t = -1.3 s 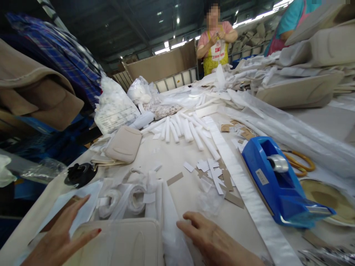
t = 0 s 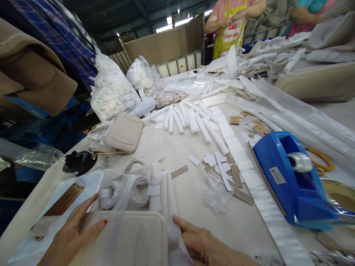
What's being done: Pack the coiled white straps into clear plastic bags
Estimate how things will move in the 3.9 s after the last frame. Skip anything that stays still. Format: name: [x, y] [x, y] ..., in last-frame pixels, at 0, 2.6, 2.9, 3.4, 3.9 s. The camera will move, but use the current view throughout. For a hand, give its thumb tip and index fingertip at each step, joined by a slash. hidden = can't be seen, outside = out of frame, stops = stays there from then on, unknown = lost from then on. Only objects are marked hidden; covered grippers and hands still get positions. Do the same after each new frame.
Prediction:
clear plastic bag: [176, 240] [198, 209] [187, 200] [171, 186] [161, 186]
right hand: [187, 263]/outside [188, 235]/[177, 229] unknown

